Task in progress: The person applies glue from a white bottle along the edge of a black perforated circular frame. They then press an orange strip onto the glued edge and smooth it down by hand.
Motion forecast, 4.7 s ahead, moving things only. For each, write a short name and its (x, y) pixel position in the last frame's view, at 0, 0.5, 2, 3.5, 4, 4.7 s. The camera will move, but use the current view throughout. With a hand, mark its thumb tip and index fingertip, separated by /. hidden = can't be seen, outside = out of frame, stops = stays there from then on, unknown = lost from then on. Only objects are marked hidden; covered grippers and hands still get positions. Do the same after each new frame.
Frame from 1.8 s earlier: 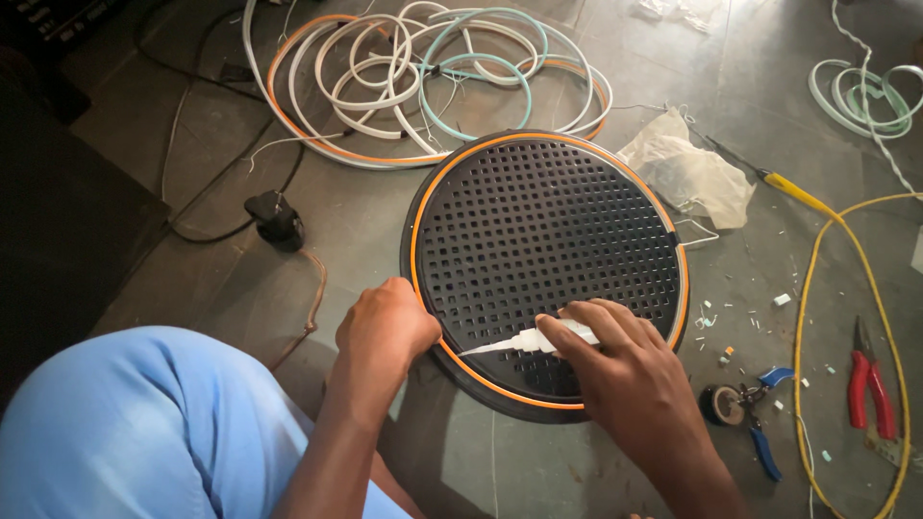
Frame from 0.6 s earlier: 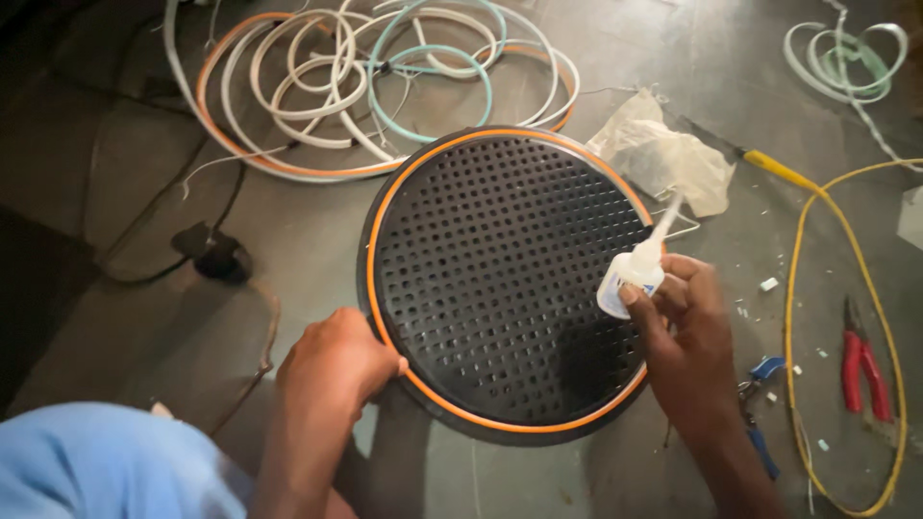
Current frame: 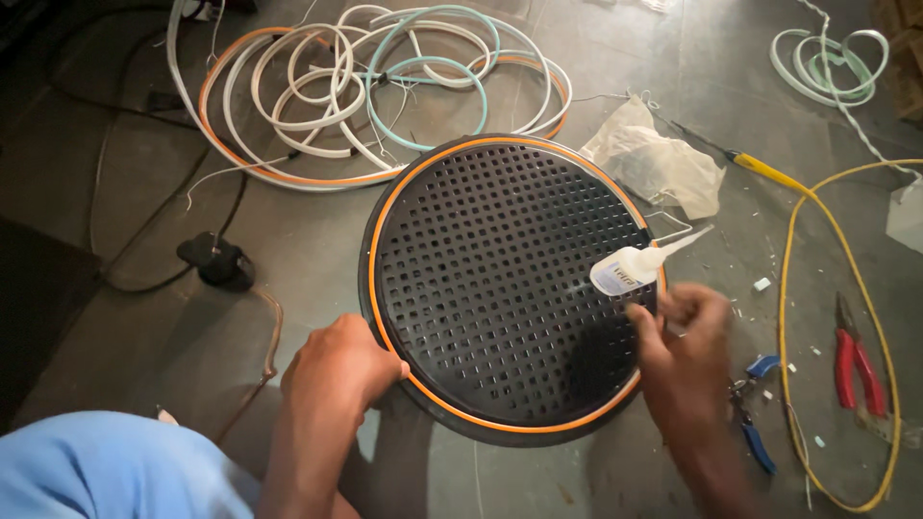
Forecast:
white glue bottle: (629, 268) (629, 268) (629, 268) (629, 268) (630, 283) (663, 345)
left hand: (403, 369)/(374, 372) (398, 363)/(378, 366) outside/(454, 424) outside/(473, 431) (515, 512)/(515, 433) (529, 506)/(538, 426)
right hand: (636, 305)/(677, 291) (473, 427)/(459, 403) (588, 463)/(587, 443) (562, 448)/(565, 429) (638, 305)/(656, 264) (670, 366)/(660, 320)

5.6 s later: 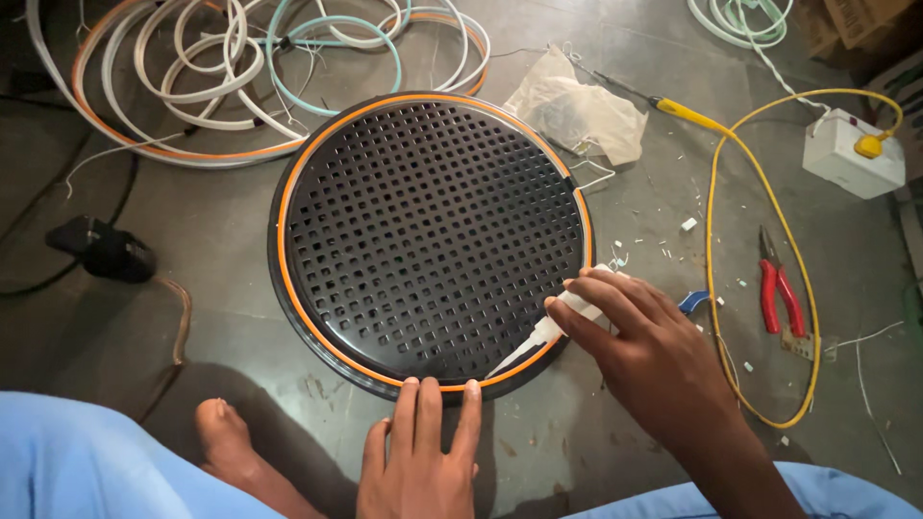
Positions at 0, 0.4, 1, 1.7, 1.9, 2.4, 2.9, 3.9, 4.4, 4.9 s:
white glue bottle: (565, 314) (568, 305) (586, 292) (615, 272) (656, 270) (698, 273) (654, 255) (637, 260) (647, 213) (627, 232)
left hand: (468, 468)/(472, 376) (476, 463)/(477, 376) (457, 417)/(460, 392) (455, 459)/(460, 384) (456, 456)/(459, 386) (447, 453)/(453, 389) (441, 458)/(463, 375) (479, 447)/(481, 380) (538, 409)/(541, 351) (550, 340)/(548, 323)
right hand: (605, 343)/(553, 300) (610, 339)/(556, 293) (601, 316)/(590, 269) (611, 299)/(607, 251) (650, 302)/(650, 243) (692, 290)/(694, 244) (655, 256)/(657, 226) (637, 268)/(638, 238) (645, 243)/(654, 201) (634, 247)/(628, 211)

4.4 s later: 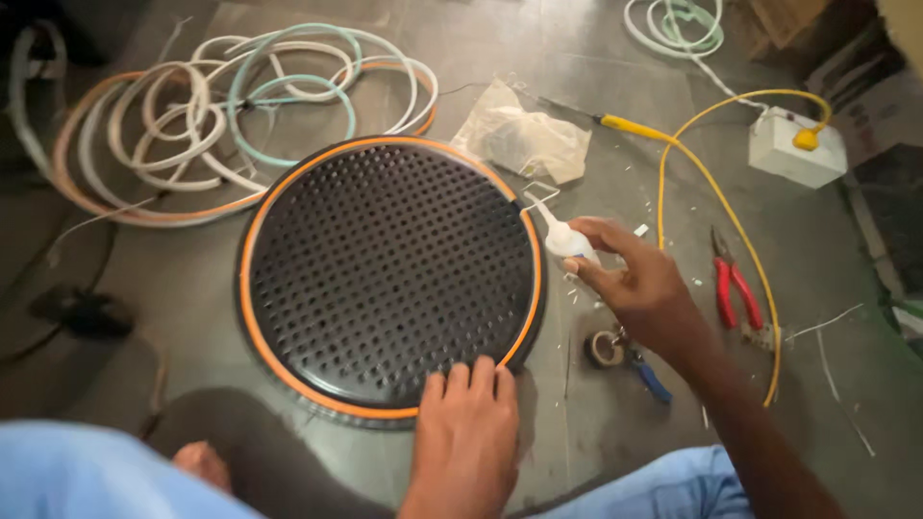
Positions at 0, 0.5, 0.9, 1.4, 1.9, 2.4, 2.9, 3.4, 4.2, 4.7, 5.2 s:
white glue bottle: (570, 244) (576, 280) (579, 282) (575, 277) (580, 274) (615, 254) (629, 256) (641, 266) stops
black perforated round frame with orange strip: (391, 278) (391, 278) (391, 278) (391, 278) (391, 278) (391, 278) (391, 278) (391, 278) (389, 294) (394, 291) (410, 350)
left hand: (495, 444)/(495, 385) (504, 372)/(500, 356) (505, 371)/(498, 352) (506, 375)/(501, 350) (508, 375)/(501, 349) (505, 369)/(500, 351) (504, 378)/(501, 363) (510, 377)/(505, 359) (321, 214)/(255, 182) (336, 240)/(258, 206) (341, 339)/(240, 310)
right hand: (572, 271)/(576, 232) (572, 275)/(561, 242) (576, 277)/(558, 251) (579, 280)/(545, 255) (578, 271)/(554, 248) (607, 260)/(608, 230) (617, 256)/(643, 242) (621, 273)/(655, 256) (522, 332)/(545, 333) (523, 316)/(539, 335) (531, 294)/(549, 282)

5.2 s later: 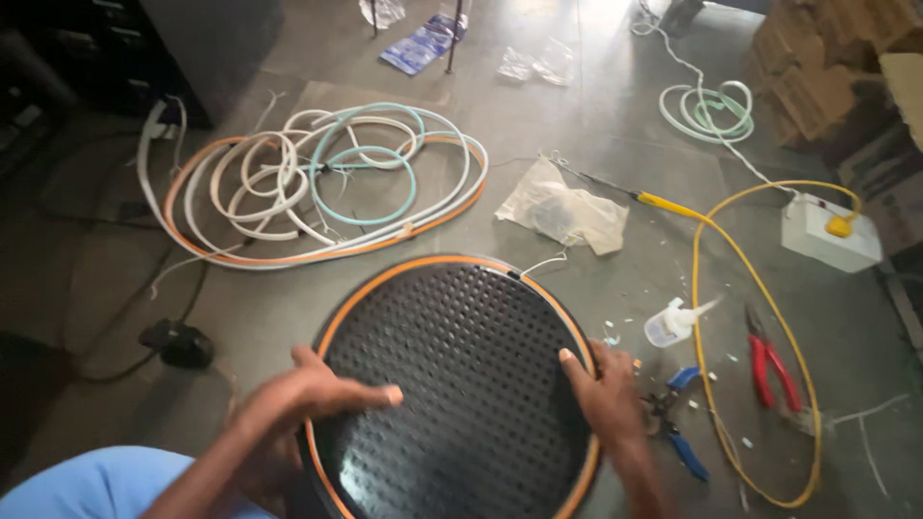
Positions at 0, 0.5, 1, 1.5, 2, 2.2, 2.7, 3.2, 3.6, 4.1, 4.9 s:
white glue bottle: (672, 324) (672, 324) (672, 324) (672, 324) (672, 324) (670, 327) (679, 317) (671, 318) (652, 347) (635, 372) (634, 371)
black perforated round frame with orange strip: (453, 401) (449, 386) (441, 370) stops
left hand: (395, 390)/(304, 353) (449, 265)/(442, 251) (495, 264)/(506, 260) (485, 270)/(510, 267) (487, 267)/(508, 266) (492, 264)/(510, 265) (498, 272)/(521, 261) (509, 273)/(527, 273) stops
right hand: (565, 354)/(582, 342) (575, 326)/(576, 310) (585, 330)/(579, 327) (576, 335)/(571, 326) (672, 337)/(690, 342) (647, 318)/(684, 297) (653, 295)/(661, 286) (646, 293)/(653, 282) (625, 322)/(632, 297) (606, 346)/(616, 318) (604, 348)/(611, 315)

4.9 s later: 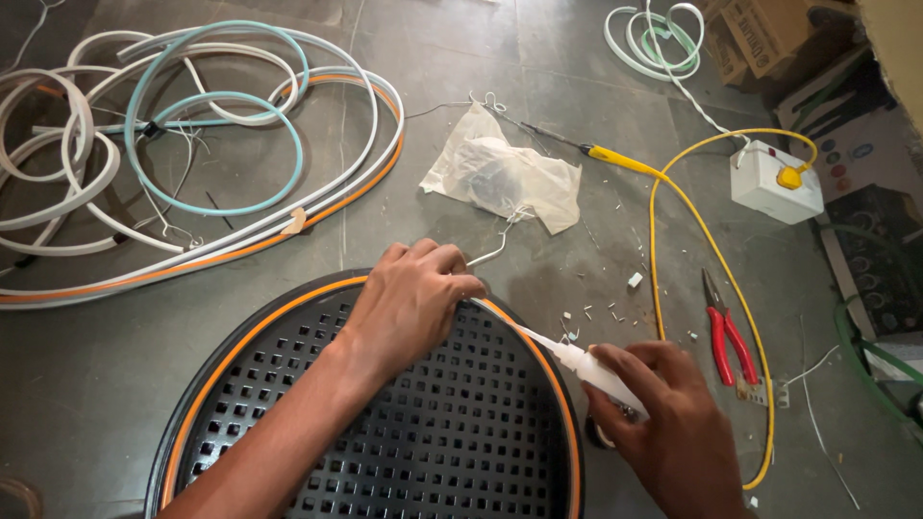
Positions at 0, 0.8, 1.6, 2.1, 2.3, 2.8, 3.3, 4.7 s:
white glue bottle: (601, 376) (620, 371) (604, 365) (585, 359) (570, 355) (549, 346) (549, 345) (635, 298)
left hand: (454, 290)/(481, 293) (439, 292)/(478, 291) (431, 288)/(462, 283) (442, 284)/(452, 280) (443, 281)/(451, 277) (445, 282)/(448, 280) (443, 283)/(447, 279) (432, 291)/(451, 281)
right hand: (593, 394)/(601, 348) (603, 385)/(617, 347) (591, 378)/(601, 343) (576, 370)/(590, 333) (560, 366)/(574, 326) (544, 363)/(557, 323) (542, 363)/(554, 323) (633, 302)/(650, 284)

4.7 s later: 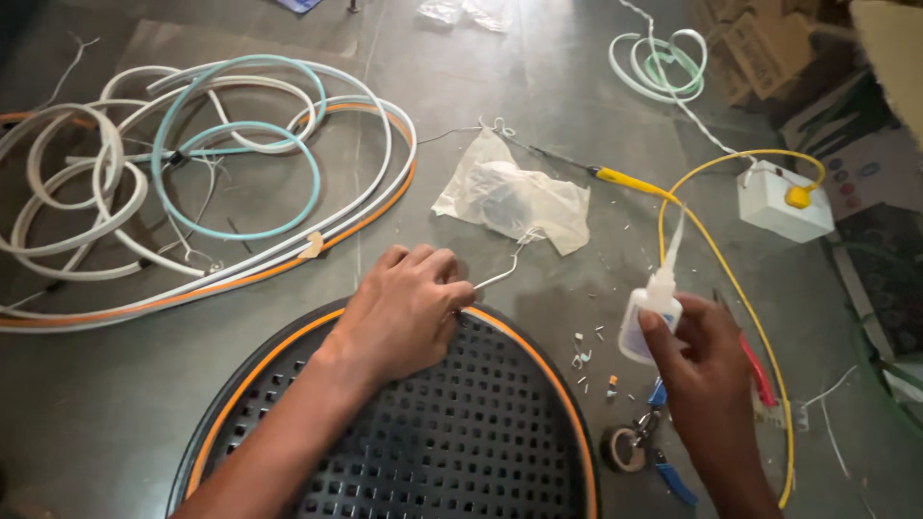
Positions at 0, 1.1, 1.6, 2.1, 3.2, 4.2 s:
white glue bottle: (650, 317) (597, 296) stops
left hand: (449, 313)/(467, 302) (453, 314)/(466, 301) (450, 316)/(465, 303) (450, 317)/(466, 304) (443, 309)/(467, 305) (405, 220)/(419, 205)
right hand: (649, 321)/(665, 302) (620, 339)/(647, 323) (549, 350)/(534, 331) (538, 359)/(523, 332) (538, 358)/(525, 333) (577, 352)/(566, 330)

